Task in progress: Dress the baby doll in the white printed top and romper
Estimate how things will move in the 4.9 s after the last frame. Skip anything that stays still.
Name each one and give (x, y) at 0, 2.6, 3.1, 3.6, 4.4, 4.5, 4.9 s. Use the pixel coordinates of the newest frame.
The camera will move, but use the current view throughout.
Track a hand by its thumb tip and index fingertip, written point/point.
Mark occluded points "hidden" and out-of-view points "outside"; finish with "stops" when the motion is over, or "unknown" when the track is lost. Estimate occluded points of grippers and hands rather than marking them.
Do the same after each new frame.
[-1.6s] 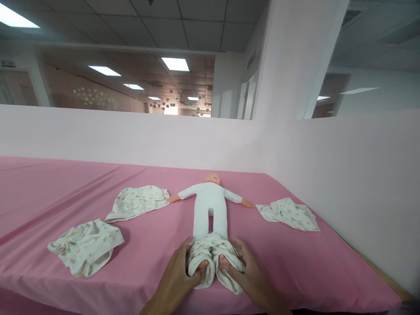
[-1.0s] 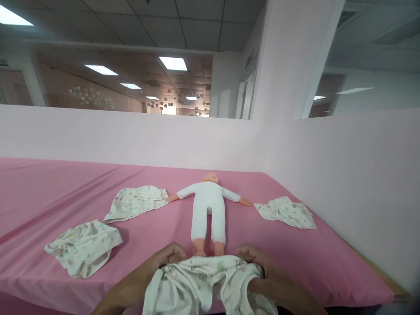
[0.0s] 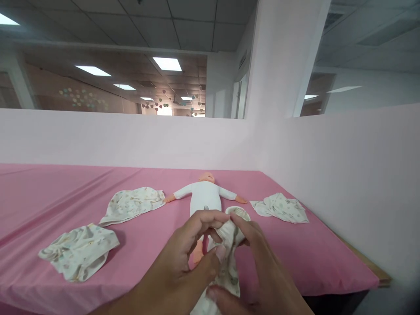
white pants with green print: (224, 258) (303, 236) stops
white printed long-sleeve baby top: (134, 203) (134, 203) (112, 200) (145, 192) (179, 240) (186, 244) (185, 253)
left hand: (223, 244)/(227, 218) (152, 193)/(148, 184) (146, 181)/(148, 182) (150, 167)/(153, 169) (177, 205)/(181, 208) (176, 224)/(180, 213) (169, 217)/(170, 222)

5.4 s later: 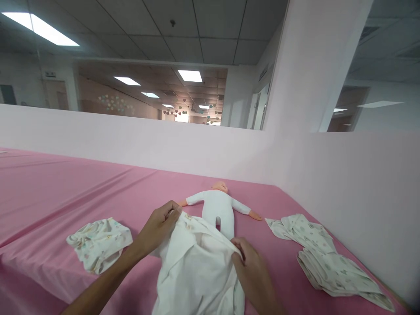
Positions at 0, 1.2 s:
white printed long-sleeve baby top: (199, 267) (207, 284)
left hand: (180, 206)/(174, 218) (165, 230)/(173, 228)
right hand: (238, 253)/(230, 250) (246, 259)/(235, 261)

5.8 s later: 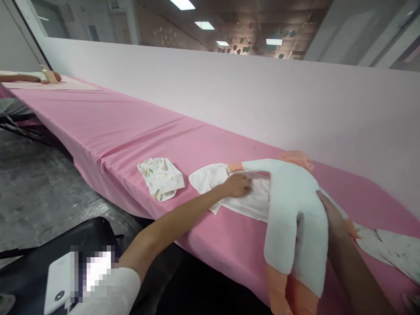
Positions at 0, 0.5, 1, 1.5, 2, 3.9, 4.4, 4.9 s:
white printed long-sleeve baby top: (243, 196) (235, 192) (231, 189) (244, 186) (247, 175) (247, 184) (243, 181) (244, 178)
left hand: (251, 188)/(251, 186) (224, 168)/(220, 164) (219, 161)/(219, 161) (266, 160)/(267, 151) (252, 204)/(256, 188) outside outside (359, 232)/(357, 233)

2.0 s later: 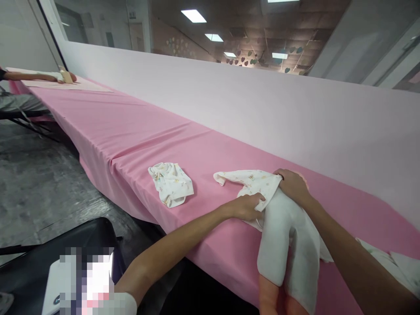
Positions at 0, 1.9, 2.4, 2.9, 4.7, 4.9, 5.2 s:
baby doll with white cloth body: (291, 217) (291, 217) (291, 217) (291, 217) (269, 204) stops
white printed long-sleeve baby top: (256, 186) (254, 195) (250, 192) (251, 188) hidden hidden (330, 250)
left hand: (262, 217)/(265, 201) outside outside (374, 256)/(371, 257) (341, 226)/(330, 214) (337, 226)/(326, 216) (332, 230)/(321, 221)
right hand: (281, 179)/(272, 175) (329, 262)/(323, 253) (331, 254)/(323, 252) (330, 256)/(324, 251) unknown

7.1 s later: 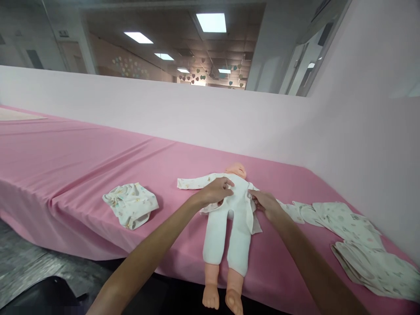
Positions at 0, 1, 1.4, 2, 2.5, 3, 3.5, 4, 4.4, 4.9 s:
white printed long-sleeve baby top: (220, 199) (221, 199) (223, 199) (223, 199) (221, 197) (222, 198) (222, 198) (228, 184) (228, 181) (232, 180)
left hand: (232, 193)/(233, 187) (230, 175)/(230, 178) (231, 175)/(231, 179) (231, 176)/(231, 180) (231, 176)/(228, 181) (230, 177)/(227, 181) (229, 178)/(226, 179) (224, 187)/(223, 189) (224, 182)/(227, 183) (231, 183)/(232, 185)
right hand: (246, 190)/(254, 195) (239, 172)/(240, 174) (237, 175)/(238, 176) (235, 177)/(233, 176) (233, 180)/(228, 177) (234, 179)/(232, 175) (234, 180)/(232, 178) (243, 189)/(243, 192) (241, 184)/(239, 188) (240, 182)/(237, 185)

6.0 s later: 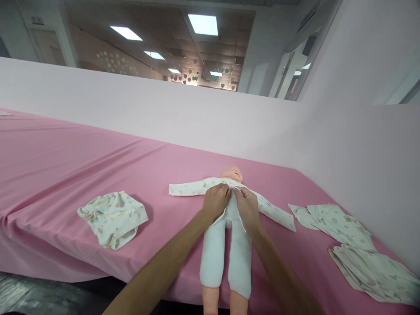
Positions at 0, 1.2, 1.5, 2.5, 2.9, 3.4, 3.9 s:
white printed long-sleeve baby top: (230, 185) (229, 186) (229, 186) (232, 192) stops
left hand: (230, 188)/(228, 194) (227, 192)/(228, 198) (227, 190)/(228, 196) (221, 209)/(220, 211) (224, 204)/(226, 208) (228, 205)/(229, 207) (230, 206)/(231, 209)
right hand: (235, 188)/(230, 189) (233, 197)/(227, 193) (234, 197)/(229, 190) (248, 217)/(243, 215) (244, 211)/(241, 212) (241, 205)/(236, 205) (240, 208)/(234, 205)

